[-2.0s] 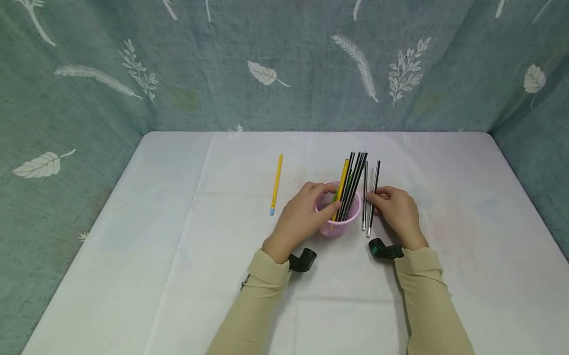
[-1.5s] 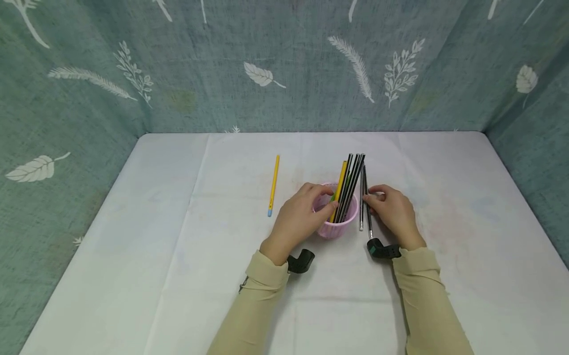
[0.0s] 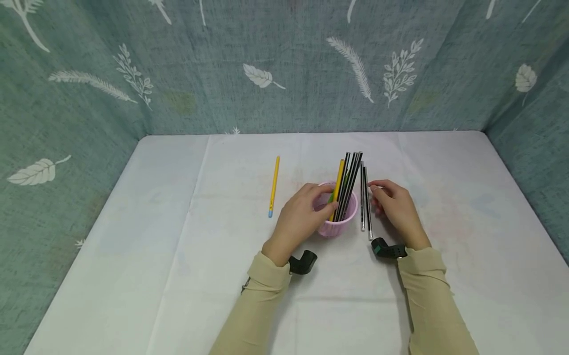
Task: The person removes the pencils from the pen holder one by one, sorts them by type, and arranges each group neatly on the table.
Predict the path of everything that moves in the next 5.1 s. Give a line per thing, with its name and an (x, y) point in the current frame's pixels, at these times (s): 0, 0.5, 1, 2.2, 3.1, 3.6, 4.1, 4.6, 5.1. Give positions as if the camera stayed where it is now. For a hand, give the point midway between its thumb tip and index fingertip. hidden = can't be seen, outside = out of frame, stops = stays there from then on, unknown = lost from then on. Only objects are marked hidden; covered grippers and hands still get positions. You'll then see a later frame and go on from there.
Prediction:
green pencil with black tip: (332, 197) (332, 197) (332, 197) (328, 190) (294, 174) (274, 168) (279, 170) (283, 177) (285, 175)
left hand: (325, 196) (325, 194) (323, 192) (315, 196) (285, 170) (267, 163) (272, 169) (276, 177) (275, 182)
right hand: (359, 185) (347, 184) (334, 188) (319, 198) stops

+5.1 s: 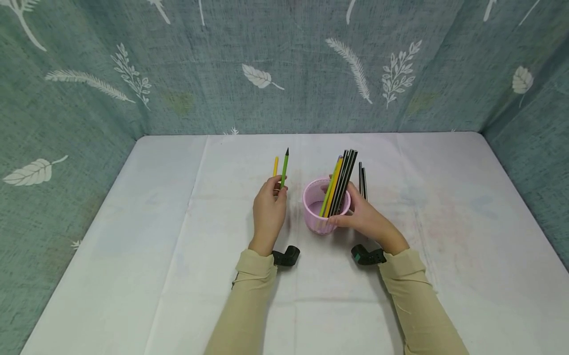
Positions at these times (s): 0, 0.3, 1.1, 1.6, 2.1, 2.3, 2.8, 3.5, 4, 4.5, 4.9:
green pencil with black tip: (284, 176) (283, 173) (266, 173) (269, 176) (281, 190) (282, 192) (306, 178) stops
yellow pencil with blue eraser: (276, 168) (276, 168) (276, 168) (276, 189) (274, 190) (274, 190) (281, 187) stops
left hand: (274, 182) (274, 183) (258, 182) (258, 184) (265, 192) (268, 193) (270, 192) (272, 189) (280, 181) (293, 182) (301, 183)

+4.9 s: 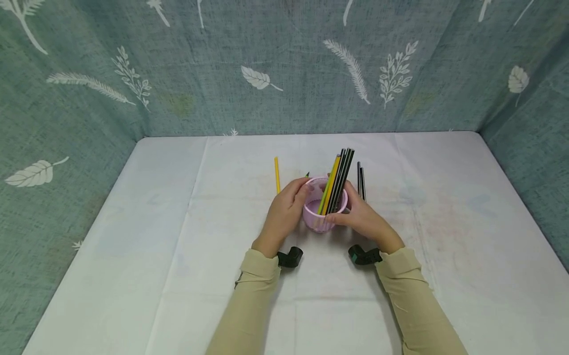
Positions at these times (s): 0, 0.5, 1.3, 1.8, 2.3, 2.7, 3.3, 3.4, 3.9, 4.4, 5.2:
black striped pencil: hidden hidden (343, 181) (343, 181) (345, 179) (353, 176) (364, 175) (367, 173) (375, 172) (381, 171) (387, 171)
left hand: (300, 183) (308, 189) (310, 196) stops
right hand: (316, 194) (317, 195) (322, 183) (324, 185) (327, 184) (333, 184) (344, 179) (347, 177) (357, 172) (364, 170) (370, 170)

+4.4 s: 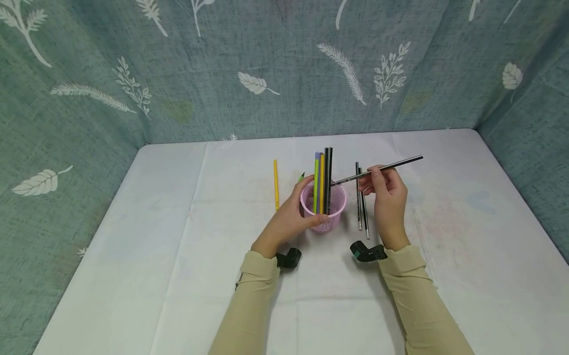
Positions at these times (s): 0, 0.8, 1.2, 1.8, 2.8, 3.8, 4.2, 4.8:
black striped pencil: (376, 171) (382, 170) (383, 170) (388, 169) (389, 169) (395, 170) (399, 172) (387, 178)
right hand: (359, 170) (365, 169) (367, 169) (372, 168) (379, 167) (385, 167) (387, 167) (374, 170)

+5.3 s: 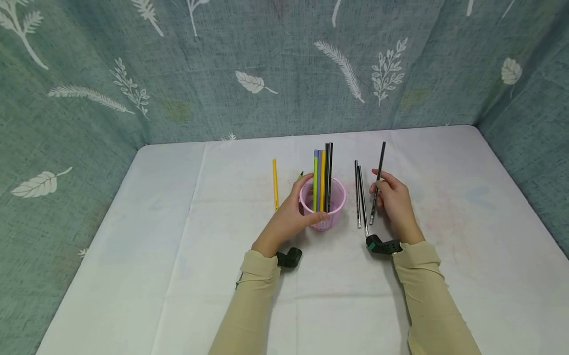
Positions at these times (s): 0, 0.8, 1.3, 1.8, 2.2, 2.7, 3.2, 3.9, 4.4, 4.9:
black striped pencil: (378, 182) (374, 185) (374, 185) (374, 185) (374, 185) (374, 185) (373, 186) (371, 191) (360, 187) (360, 187)
right hand: (365, 176) (361, 179) (361, 179) (360, 179) (360, 179) (359, 179) (358, 180) (357, 185) (357, 179) (336, 177)

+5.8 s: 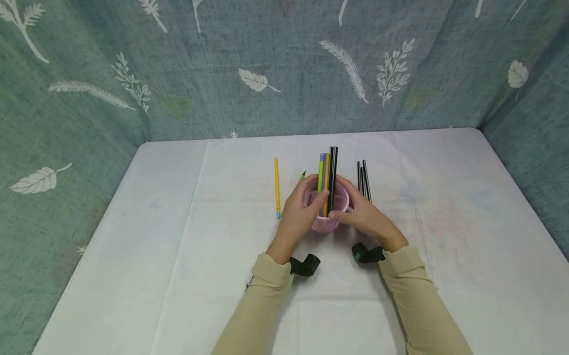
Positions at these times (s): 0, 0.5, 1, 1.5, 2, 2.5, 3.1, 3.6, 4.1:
lime pencil with purple eraser: (320, 183) (317, 185) (304, 181) (280, 171) (262, 169) (262, 174) (261, 174) (265, 181) (268, 186)
left hand: (314, 183) (309, 186) (296, 176) (270, 164) (253, 162) (254, 170) (253, 178) (262, 193) (265, 195)

